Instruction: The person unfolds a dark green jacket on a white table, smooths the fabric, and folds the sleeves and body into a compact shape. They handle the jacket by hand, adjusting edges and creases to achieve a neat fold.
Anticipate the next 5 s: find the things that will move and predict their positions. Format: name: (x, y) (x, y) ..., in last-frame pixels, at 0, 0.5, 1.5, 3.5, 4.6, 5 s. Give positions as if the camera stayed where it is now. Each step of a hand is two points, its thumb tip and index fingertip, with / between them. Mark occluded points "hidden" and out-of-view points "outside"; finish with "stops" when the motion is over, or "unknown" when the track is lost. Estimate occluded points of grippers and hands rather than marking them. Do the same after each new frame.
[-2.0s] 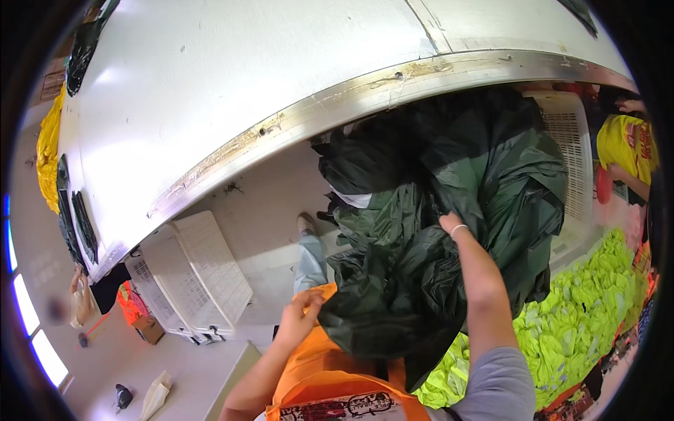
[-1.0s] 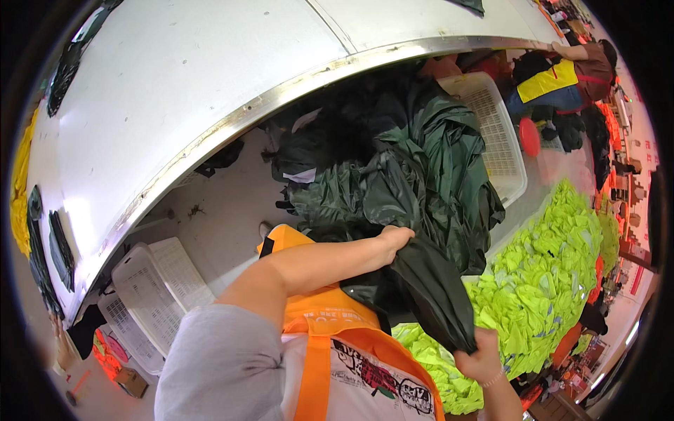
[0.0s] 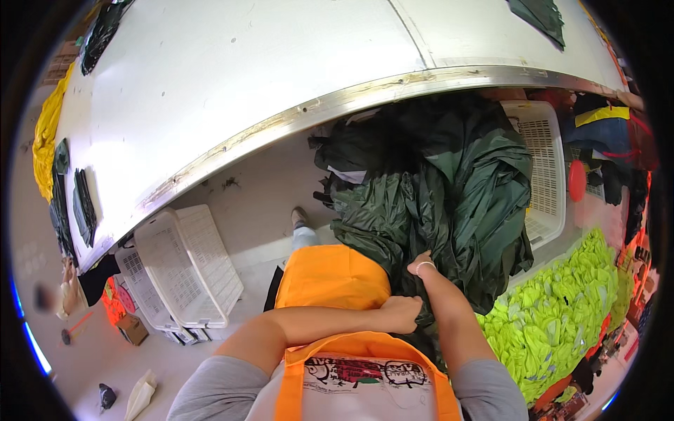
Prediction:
dark green hooded jacket: (405, 242) (421, 293) (400, 221) (426, 257) (385, 242) (382, 225)
left hand: (410, 323)/(410, 307) (462, 392)/(473, 373) (425, 277)/(414, 269) (420, 258)/(409, 232) (328, 265)/(328, 258) (325, 269)/(322, 263)
right hand: (405, 267)/(428, 253) (467, 293)/(466, 264) (407, 161)/(405, 142) (495, 343)/(494, 338) (449, 221)/(452, 212) (459, 190)/(460, 187)

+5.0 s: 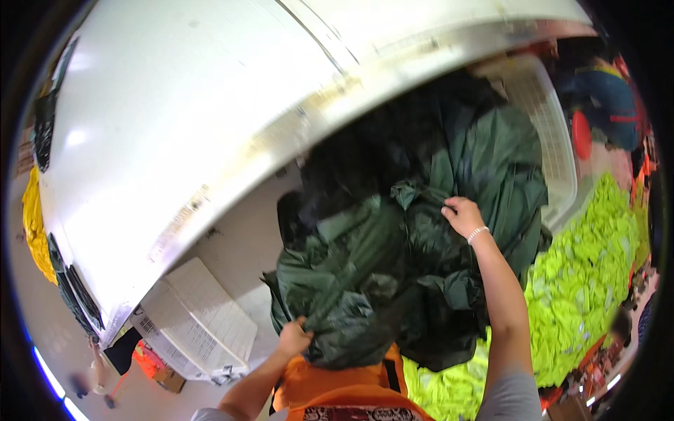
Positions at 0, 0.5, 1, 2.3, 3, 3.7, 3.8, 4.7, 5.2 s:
dark green hooded jacket: (358, 279) (340, 273) (345, 285) (362, 287) (380, 282) (389, 279) (388, 278) (386, 280) (380, 281)
pink thread snips: hidden outside outside (418, 202) (417, 203) (416, 212) (414, 213) (406, 215) (408, 200)
left hand: (311, 332)/(307, 324) (332, 329)/(327, 317) (337, 323)/(337, 301) (387, 252)/(394, 241) (405, 214)/(404, 215) (408, 218)/(403, 218) (408, 218)/(404, 219) (407, 220)/(405, 222) (411, 228)/(408, 222)
right hand: (447, 209)/(448, 204) outside outside (411, 207)/(408, 203) (412, 207)/(418, 202) (417, 213)/(418, 214) (415, 214)/(416, 215) (409, 217)/(411, 216) (408, 204)/(410, 202)

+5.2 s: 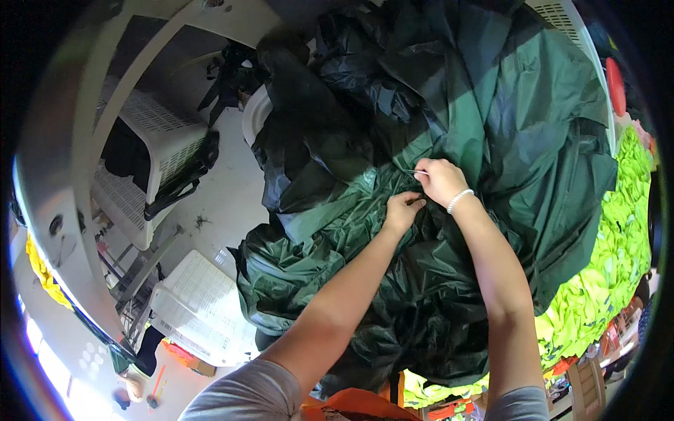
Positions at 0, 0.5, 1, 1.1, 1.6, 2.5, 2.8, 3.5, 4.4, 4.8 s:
dark green hooded jacket: (384, 284) (368, 281) (345, 345) (252, 405) (413, 384) hidden hidden outside hidden hidden
left hand: (426, 207)/(421, 197) (286, 292)/(259, 280) (299, 315)/(303, 295) (334, 381)/(342, 360) (501, 405)/(500, 389) (138, 394)/(131, 371) unknown

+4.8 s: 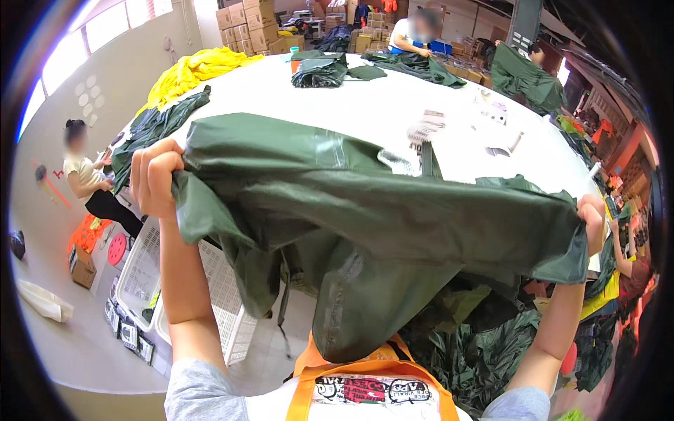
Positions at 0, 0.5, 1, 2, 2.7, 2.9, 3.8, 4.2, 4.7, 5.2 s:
dark green hooded jacket: (369, 226) (398, 214) (411, 123) (401, 179) (384, 198) (383, 184) (384, 169) (389, 165) (392, 170) (385, 180)
left hand: (188, 148)/(176, 164) (220, 147)/(201, 158) (314, 72)/(311, 70) (357, 140)/(348, 137) (327, 211)/(325, 194) (341, 190)/(340, 179) (397, 167)/(396, 168) (368, 158)/(373, 159) (364, 152)/(365, 148) (396, 187)/(395, 176)
right hand: (567, 206)/(581, 210) (568, 238)/(585, 238) (513, 125)/(518, 121) (443, 160)/(451, 158) (455, 242)/(463, 228) (451, 201)/(454, 199) (394, 167)/(392, 168) (408, 163)/(404, 166) (424, 171)/(422, 166) (427, 162)/(429, 167)

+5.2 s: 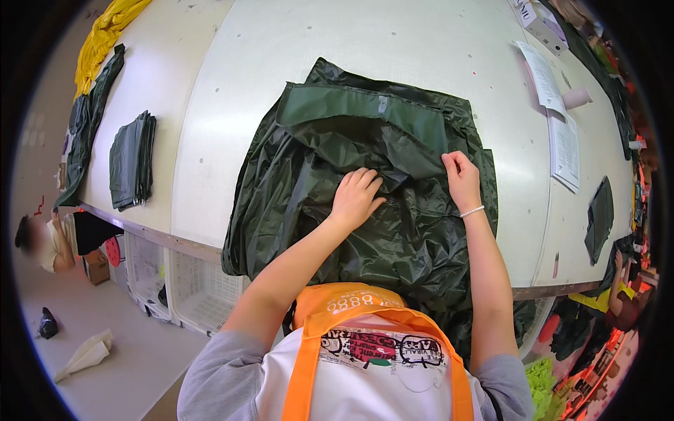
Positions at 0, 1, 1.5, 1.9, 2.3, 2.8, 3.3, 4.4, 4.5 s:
dark green hooded jacket: (363, 189) (373, 192) (381, 187) (401, 189) (382, 189) (368, 176) (360, 175) stops
pink thread snips: (556, 265) (556, 265) (556, 265) (561, 274) (538, 245) (405, 134) (390, 152) (395, 159) (395, 160)
left hand: (382, 198)/(382, 179) (294, 142)/(287, 124) (385, 207)/(388, 170) (384, 206)/(389, 170) (360, 143)/(356, 132) (370, 165)/(368, 159) (370, 180)/(360, 176) (376, 171)/(378, 170) (376, 171)/(378, 171)
right hand: (444, 155)/(447, 162) (388, 239)/(378, 219) (468, 150)/(464, 158) (559, 275)/(564, 273) (547, 208)/(545, 205) (395, 155)/(395, 144) (378, 166)/(380, 169) (389, 173)/(392, 168) (389, 173)/(392, 168)

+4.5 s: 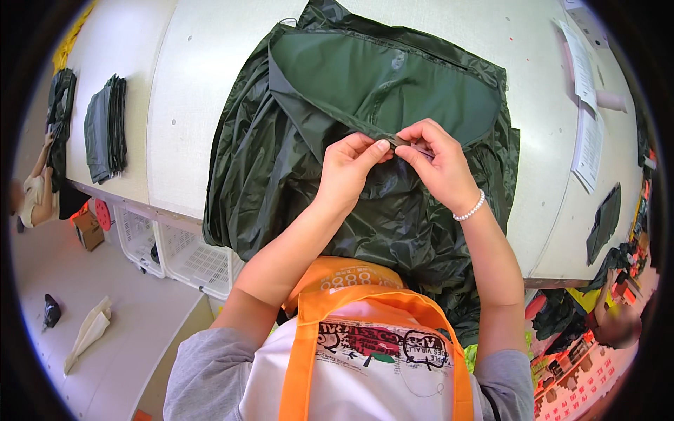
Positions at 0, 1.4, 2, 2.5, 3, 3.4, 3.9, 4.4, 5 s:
dark green hooded jacket: (363, 153) (380, 135) (380, 141) (380, 139) (375, 142) (369, 141) (378, 144) (372, 142) (362, 135)
pink thread snips: (417, 148) (458, 44) (430, 41) (430, 35) (420, 31) (418, 31) (445, 54) (476, 86) outside
left hand: (384, 144)/(386, 142) (419, 80)/(412, 75) (397, 49)/(395, 46) (397, 44)/(397, 42) (401, 45)/(400, 43) (393, 36)/(391, 34) (181, 193)/(174, 195) (283, 35)/(272, 38) (332, 36)/(329, 29)
right hand: (401, 150)/(405, 142) (436, 59)/(442, 57) (415, 62)/(422, 57) (416, 60)/(423, 51) (410, 57)/(415, 52) (414, 57)/(419, 51) (538, 122)/(538, 125) (455, 91)/(455, 88) (350, 33)/(356, 24)

